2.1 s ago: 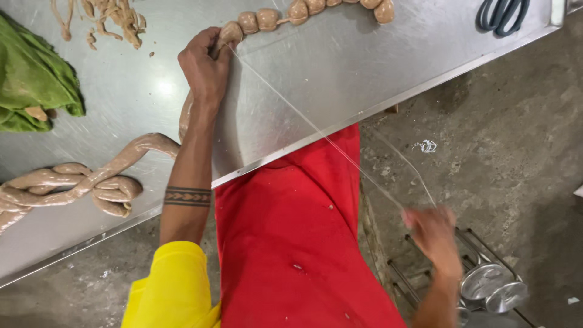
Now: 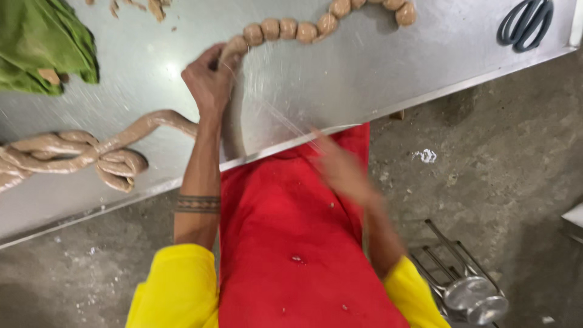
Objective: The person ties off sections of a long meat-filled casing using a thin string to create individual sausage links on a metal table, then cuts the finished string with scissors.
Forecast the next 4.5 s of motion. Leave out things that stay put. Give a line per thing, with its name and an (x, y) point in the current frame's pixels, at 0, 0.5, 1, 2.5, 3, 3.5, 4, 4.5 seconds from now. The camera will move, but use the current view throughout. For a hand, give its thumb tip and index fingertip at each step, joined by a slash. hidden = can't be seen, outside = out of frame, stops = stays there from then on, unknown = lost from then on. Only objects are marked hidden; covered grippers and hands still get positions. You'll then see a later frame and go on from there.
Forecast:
chain of tied sausage links: (307, 33) (310, 37) (304, 46) (310, 8) outside (305, 8) (311, 6) (312, 12)
long meat-filled sausage casing: (157, 118) (161, 114) (164, 129) (150, 123) (158, 116) (153, 125) (138, 137) (158, 117)
thin white string: (287, 123) (324, 116) (348, 76) (336, 129) (329, 53) (332, 126) (345, 144) (332, 67)
left hand: (235, 55)/(224, 41) (243, 85)/(253, 72) (247, 94)/(251, 79) (241, 33)/(249, 26) (233, 43)/outside (216, 38)/(212, 23) (235, 51)/(236, 48) (219, 54)/(221, 49)
right hand: (322, 169)/(322, 137) (466, 197)/(472, 188) (433, 35)/(450, 11) (435, 229)/(432, 235) (384, 6)/outside (433, 213)/(423, 202) (444, 235)/(437, 224) (386, 14)/outside

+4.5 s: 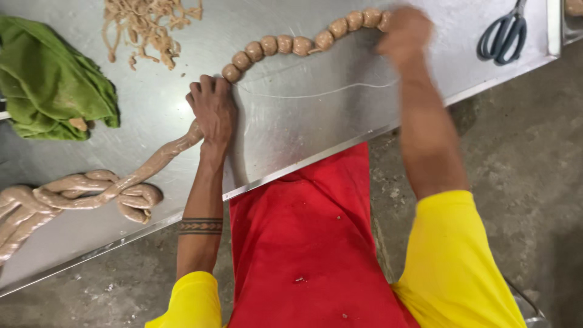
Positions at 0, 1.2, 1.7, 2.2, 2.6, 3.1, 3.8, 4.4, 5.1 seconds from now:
chain of tied sausage links: (302, 46) (314, 41) (303, 55) (301, 62) (298, 51) (276, 58) (293, 53) (111, 131) hidden
long meat-filled sausage casing: (169, 151) (170, 148) (159, 161) (166, 157) (153, 162) (136, 175) (171, 151) (171, 151) (160, 130)
thin white string: (328, 91) (333, 76) (339, 147) (320, 143) (320, 143) (320, 143) (320, 143) (323, 117) (278, 107)
dark-handled scissors: (505, 35) (505, 35) (505, 35) (505, 35) (485, 21) (262, 154) (456, 46) hidden hidden
left hand: (221, 91)/(223, 86) (230, 92)/(213, 60) (224, 80)/(217, 55) (234, 92)/(221, 69) (219, 104)/(211, 99) (197, 124)/(199, 122) (255, 98)/(235, 71) (63, 107)/(36, 91) (171, 152)/(141, 134)
right hand: (372, 40)/(393, 21) (390, 41)/(412, 25) (450, 214)/(444, 208) (498, 119)/(514, 100) (468, 18)/(494, 21) (283, 143)/(263, 166) (450, 62)/(470, 58) (384, 47)/(397, 50) (150, 143)/(134, 118)

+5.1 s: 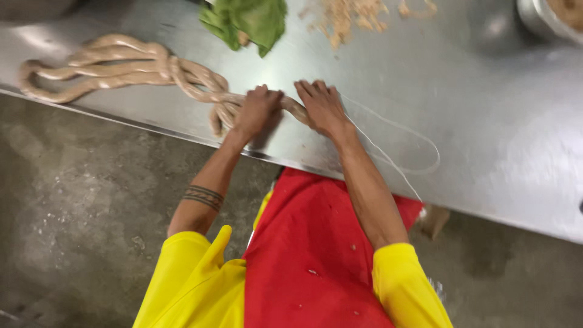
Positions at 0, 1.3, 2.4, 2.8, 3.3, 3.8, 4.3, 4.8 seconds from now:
long meat-filled sausage casing: (290, 105) (395, 120) (398, 111) (396, 117) (399, 117) (400, 114) (396, 117) (396, 111)
thin white string: (392, 162) (452, 233) (430, 222) (439, 230) (457, 228) (443, 202) (463, 227) (443, 226)
left hand: (284, 123)/(280, 96) (333, 120)/(332, 133) (429, 193)/(420, 188) (408, 189)/(405, 192) (401, 179)/(396, 181) (404, 178)/(402, 167) (402, 185)/(402, 185) (358, 132)/(362, 100)
right hand: (290, 106)/(297, 85) outside (411, 238)/(403, 232) (420, 275)/(412, 265) (451, 273)/(445, 269) (397, 213)/(397, 198) (444, 263)/(440, 258) (461, 259)/(469, 256)

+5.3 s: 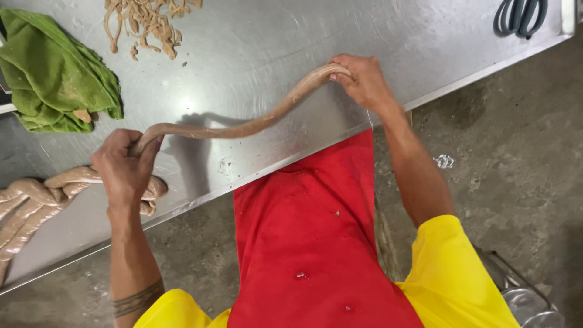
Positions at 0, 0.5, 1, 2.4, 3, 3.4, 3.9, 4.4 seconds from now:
long meat-filled sausage casing: (251, 128) (262, 61) (291, 68) (239, 84) (238, 83) (243, 83) (272, 103) (275, 103)
thin white string: (370, 118) (370, 118) (370, 118) (370, 118) (339, 111) (380, 107) (427, 114) (396, 147)
left hand: (162, 139)/(146, 147) (225, 138)/(208, 121) (229, 136)/(218, 121) (341, 37)/(344, 2) (331, 13)/(328, 1) (329, 21)/outside (366, 66)/(377, 38) (372, 52)/(377, 39)
right hand: (337, 75)/(335, 60) (215, 130)/(204, 109) (355, 39)/(367, 5) (400, 146)/(389, 140) (376, 173)/(372, 174) (402, 193)/(396, 194) (501, 177)/(504, 162) (426, 256)/(420, 252)

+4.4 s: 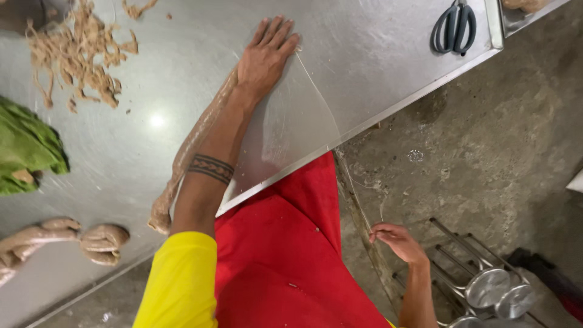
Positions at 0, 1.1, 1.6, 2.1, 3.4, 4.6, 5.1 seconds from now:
long meat-filled sausage casing: (206, 120) (204, 127) (280, 60) (259, 60) (244, 77) (248, 78) (230, 91)
thin white string: (339, 141) (325, 127) (331, 145) (326, 89) (315, 90) (304, 113) (317, 135)
left hand: (292, 54)/(296, 40) (281, 56)/(275, 42) (273, 71)/(292, 68) (260, 69)/(256, 28) (248, 88)/(239, 48) (249, 103)/(257, 89) (228, 94)/(217, 75)
right hand: (386, 238)/(381, 235) (371, 189)/(365, 182) (390, 233)/(385, 234) (338, 67)/(354, 33) (355, 55)/(373, 31) (444, 174)/(433, 164) (249, 165)/(240, 120)

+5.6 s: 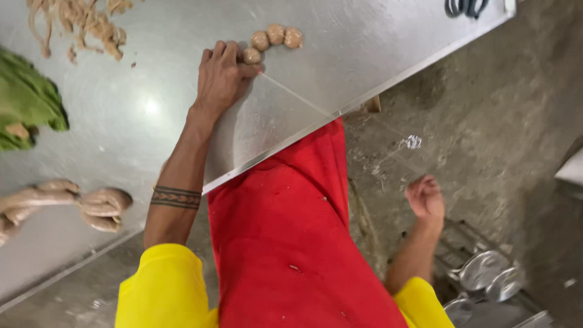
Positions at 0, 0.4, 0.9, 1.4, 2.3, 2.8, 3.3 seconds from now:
long meat-filled sausage casing: (251, 56) (240, 69) (256, 57) (240, 83) (249, 83) (249, 73) (256, 75)
thin white string: (319, 109) (286, 62) (326, 151) (315, 60) (320, 86) (336, 124) (296, 106)
left hand: (255, 74)/(263, 63) (243, 75)/(217, 38) (253, 71)/(254, 60) (241, 92)/(209, 57) (253, 98)/(239, 86) (248, 90)/(246, 88) (252, 90)/(250, 90)
right hand: (427, 182)/(422, 181) (309, 35)/(314, 24) (410, 235)/(398, 231) (337, 42)/(340, 22) (401, 60)/(413, 35) (411, 183)/(401, 177) (343, 93)/(344, 82)

